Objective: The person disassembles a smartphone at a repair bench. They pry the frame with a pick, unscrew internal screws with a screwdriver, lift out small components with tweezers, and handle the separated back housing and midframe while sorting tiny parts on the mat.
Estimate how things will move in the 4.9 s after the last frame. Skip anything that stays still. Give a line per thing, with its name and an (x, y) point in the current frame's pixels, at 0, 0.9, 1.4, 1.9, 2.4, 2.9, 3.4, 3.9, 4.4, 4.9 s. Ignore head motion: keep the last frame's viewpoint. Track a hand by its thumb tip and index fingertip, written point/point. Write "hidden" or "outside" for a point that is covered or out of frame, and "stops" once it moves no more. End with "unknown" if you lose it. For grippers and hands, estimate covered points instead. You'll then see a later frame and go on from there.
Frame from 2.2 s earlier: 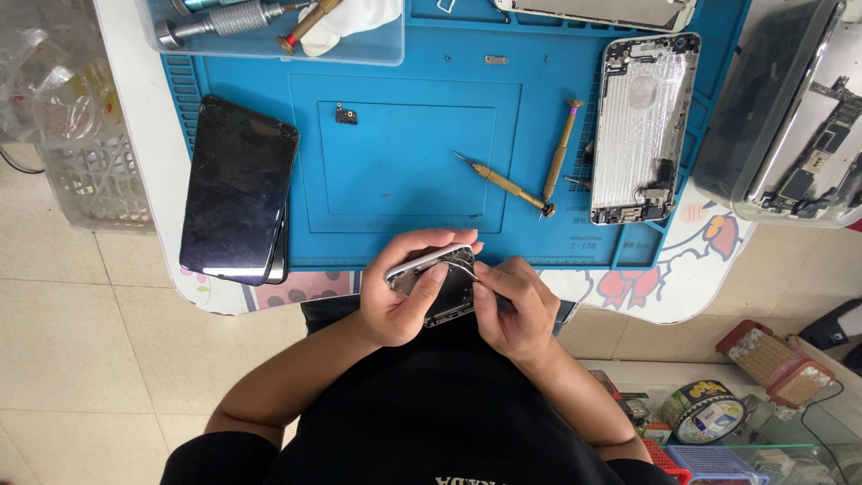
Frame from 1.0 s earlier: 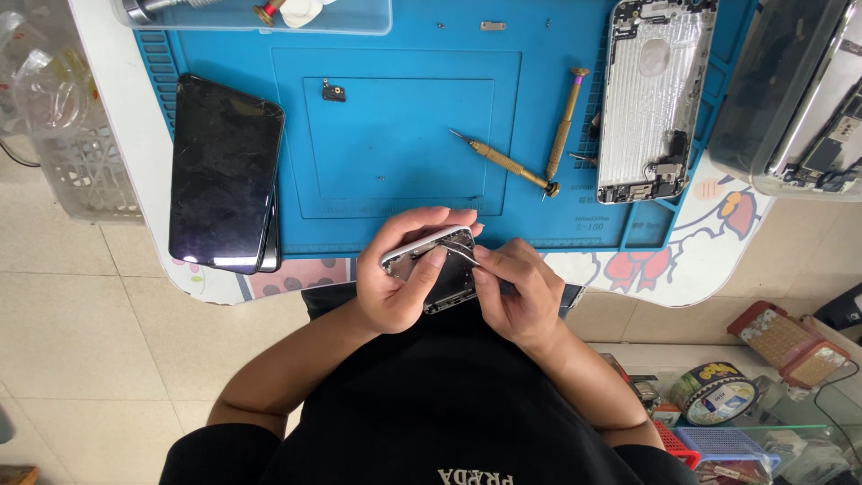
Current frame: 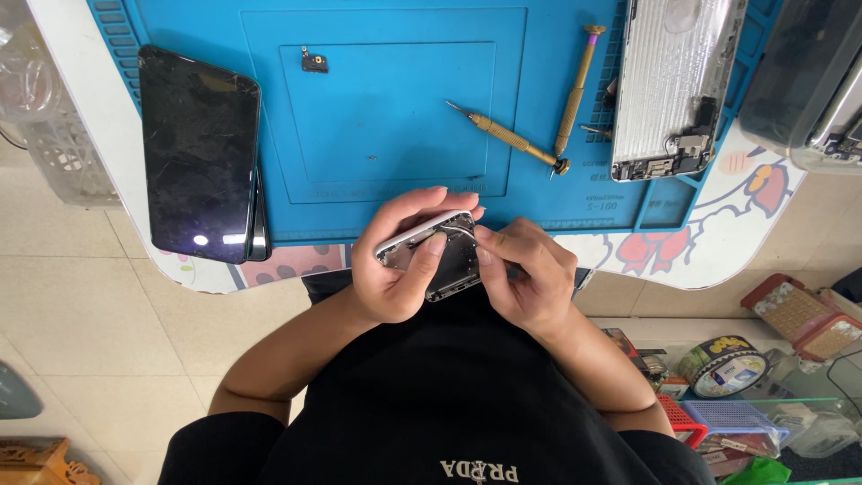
silver phone back housing: (434, 256) (429, 255) (429, 253) (430, 253) (429, 249) (436, 246) (441, 263) (435, 259) (408, 245) (403, 251)
curved metal tweezers: (490, 249) (475, 252) (474, 254) (475, 253) (473, 249) (474, 246) (486, 261) (501, 260) (580, 165) (585, 162)
left hand: (438, 241)/(438, 190) (427, 233)/(442, 204) (429, 232)/(440, 200) (429, 231)/(440, 201) (427, 226)/(434, 189) (432, 223)/(440, 193) (445, 243)/(456, 219) (442, 243)/(448, 215) (389, 213)/(420, 177) (376, 212)/(414, 182)
right hand: (481, 239)/(488, 230) (465, 241)/(469, 238) (461, 243)/(466, 241) (465, 243)/(468, 238) (470, 239)/(465, 228) (478, 238)/(471, 228) (484, 252)/(486, 246) (492, 250)/(503, 239) (553, 185)/(556, 163) (517, 173)/(528, 162)

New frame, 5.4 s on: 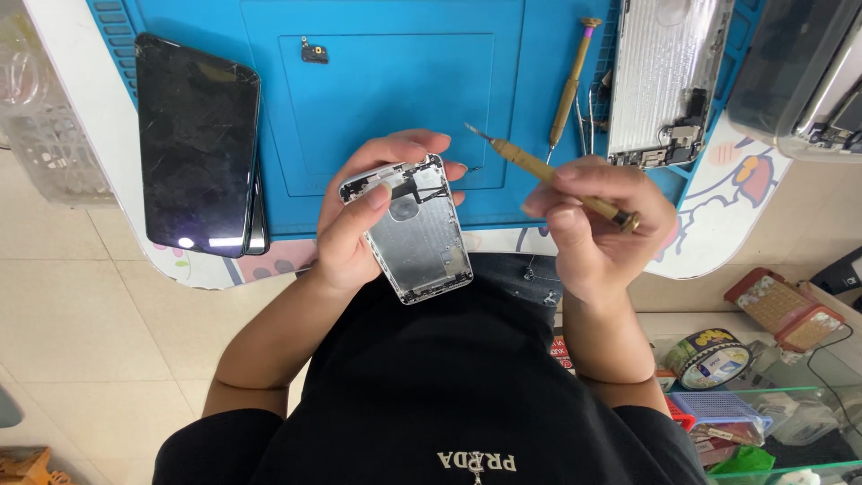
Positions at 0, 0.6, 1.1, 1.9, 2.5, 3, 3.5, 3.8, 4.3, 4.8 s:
silver phone back housing: (409, 230) (417, 217) (419, 215) (415, 220) (410, 216) (413, 219) (410, 220) (410, 220) (407, 220) (402, 222)
brass precision screwdriver: (555, 178) (495, 209) (488, 209) (468, 199) (454, 186) (453, 180) (453, 179) (453, 174) (451, 177) (450, 184)
left hand: (382, 190)/(422, 153) (417, 184)/(431, 164) (419, 179)/(436, 161) (423, 181)/(448, 153) (415, 182)/(431, 150) (419, 184)/(441, 141) (419, 179)/(435, 134) (415, 179)/(433, 137) stops
right hand: (563, 203)/(569, 185) (503, 239)/(511, 203) (485, 236)/(491, 204) (464, 226)/(459, 184) (445, 180)/(454, 161) (436, 186)/(435, 157) (449, 191)/(434, 156) (460, 189)/(424, 138) (448, 179)/(408, 159) (437, 196)/(387, 194)

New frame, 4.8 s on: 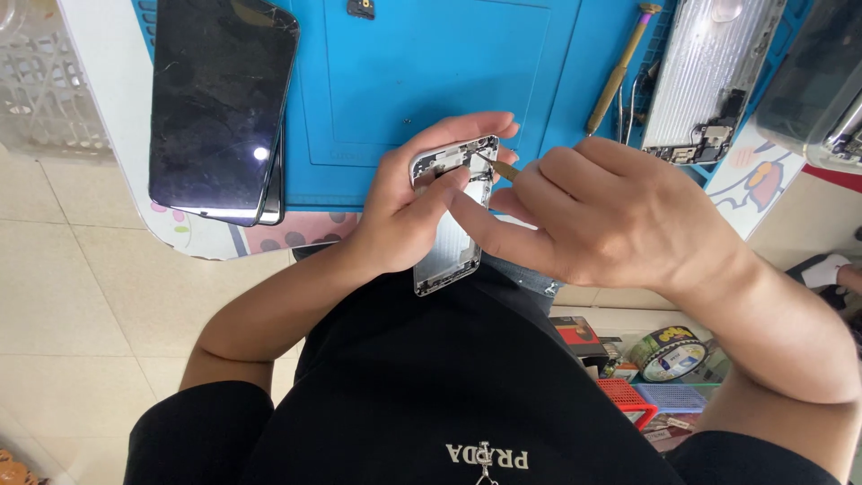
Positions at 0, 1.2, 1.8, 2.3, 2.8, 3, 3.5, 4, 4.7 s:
silver phone back housing: (451, 217) (454, 215) (457, 214) (459, 214) (463, 214) (465, 214) (476, 221) (480, 225) (483, 221)
brass precision screwdriver: (528, 185) (543, 193) (541, 184) (538, 185) (547, 192) (541, 186) (548, 175) (557, 176) (563, 194)
left hand: (466, 172)/(491, 129) (467, 171)/(496, 132) (473, 176)/(501, 139) (473, 176)/(497, 138) (478, 173)/(504, 138) (478, 176)/(504, 136) (476, 211)/(519, 135) (497, 209)/(527, 129) (503, 214)/(537, 120)
right hand: (509, 195)/(459, 189) (532, 202)/(485, 209) (532, 191)/(559, 133) (543, 203)/(521, 172) (526, 221)/(540, 148) (521, 205)/(524, 159) (531, 186)/(551, 173) (539, 189)/(547, 169) (534, 196)/(546, 180)

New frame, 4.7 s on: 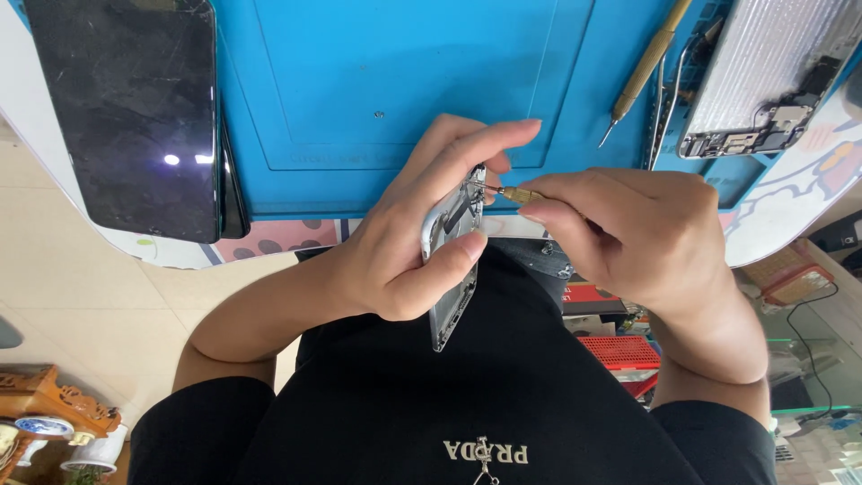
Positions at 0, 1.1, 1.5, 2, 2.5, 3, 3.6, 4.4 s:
silver phone back housing: (454, 256) (463, 260) (460, 258) (461, 255) (462, 252) (464, 240) (451, 252) (458, 245)
brass precision screwdriver: (559, 207) (566, 210) (563, 208) (575, 205) (570, 202) (570, 204) (599, 152) (569, 185)
left hand: (479, 246)/(523, 125) (490, 246)/(526, 127) (492, 246)/(524, 131) (484, 246)/(525, 129) (489, 242)/(525, 129) (470, 238)/(522, 125) (450, 226)/(511, 132) (453, 229)/(515, 164)
right hand: (524, 208)/(539, 189) (522, 206)/(537, 185) (533, 191)/(538, 183) (517, 207)/(545, 181) (530, 184)/(557, 197) (518, 199)/(541, 171) (585, 161)/(593, 147) (548, 195)/(560, 173)

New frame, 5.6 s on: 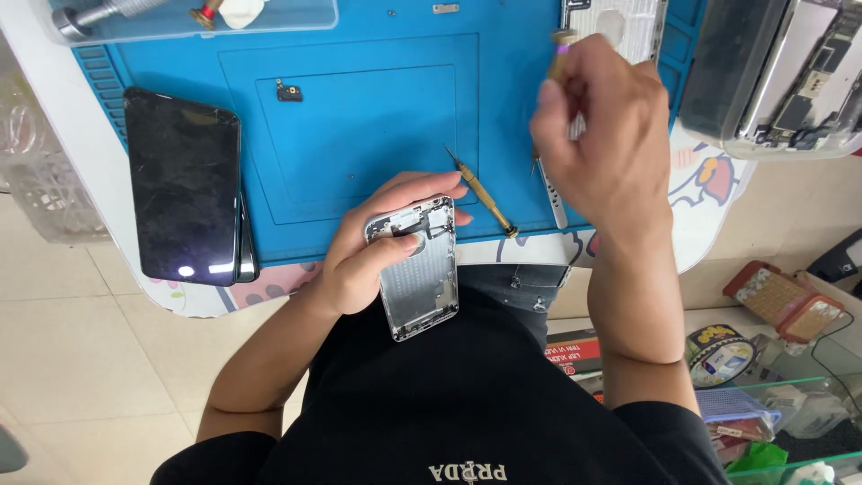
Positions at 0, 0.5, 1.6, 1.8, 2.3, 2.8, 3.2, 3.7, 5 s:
silver phone back housing: (415, 267) (413, 253) (414, 243) (415, 241) (409, 246) (406, 244) (407, 243) (412, 239) (418, 245)
brass precision screwdriver: (483, 195) (483, 195) (483, 195) (483, 195) (483, 195) (483, 195) (483, 195) (483, 195) (542, 172)
brass screwdriver with purple band: (552, 92) (499, 219) (491, 216) (489, 220) (476, 211) (469, 208) (472, 209) (480, 206) (511, 104)
left hand: (407, 243)/(451, 180) (405, 224)/(442, 155) (410, 219)/(444, 159) (409, 221)/(445, 158) (405, 224)/(440, 160) (401, 223)/(435, 161) (405, 220)/(436, 161) (411, 217)/(446, 148) (411, 223)/(446, 153)
right hand: (543, 89)/(565, 99) (488, 212)/(481, 205) (461, 206)/(470, 196) (466, 211)/(466, 195) (451, 215)/(474, 204) (440, 222)/(436, 183) (437, 236)/(457, 174) (463, 213)/(460, 185) (529, 175)/(548, 160)

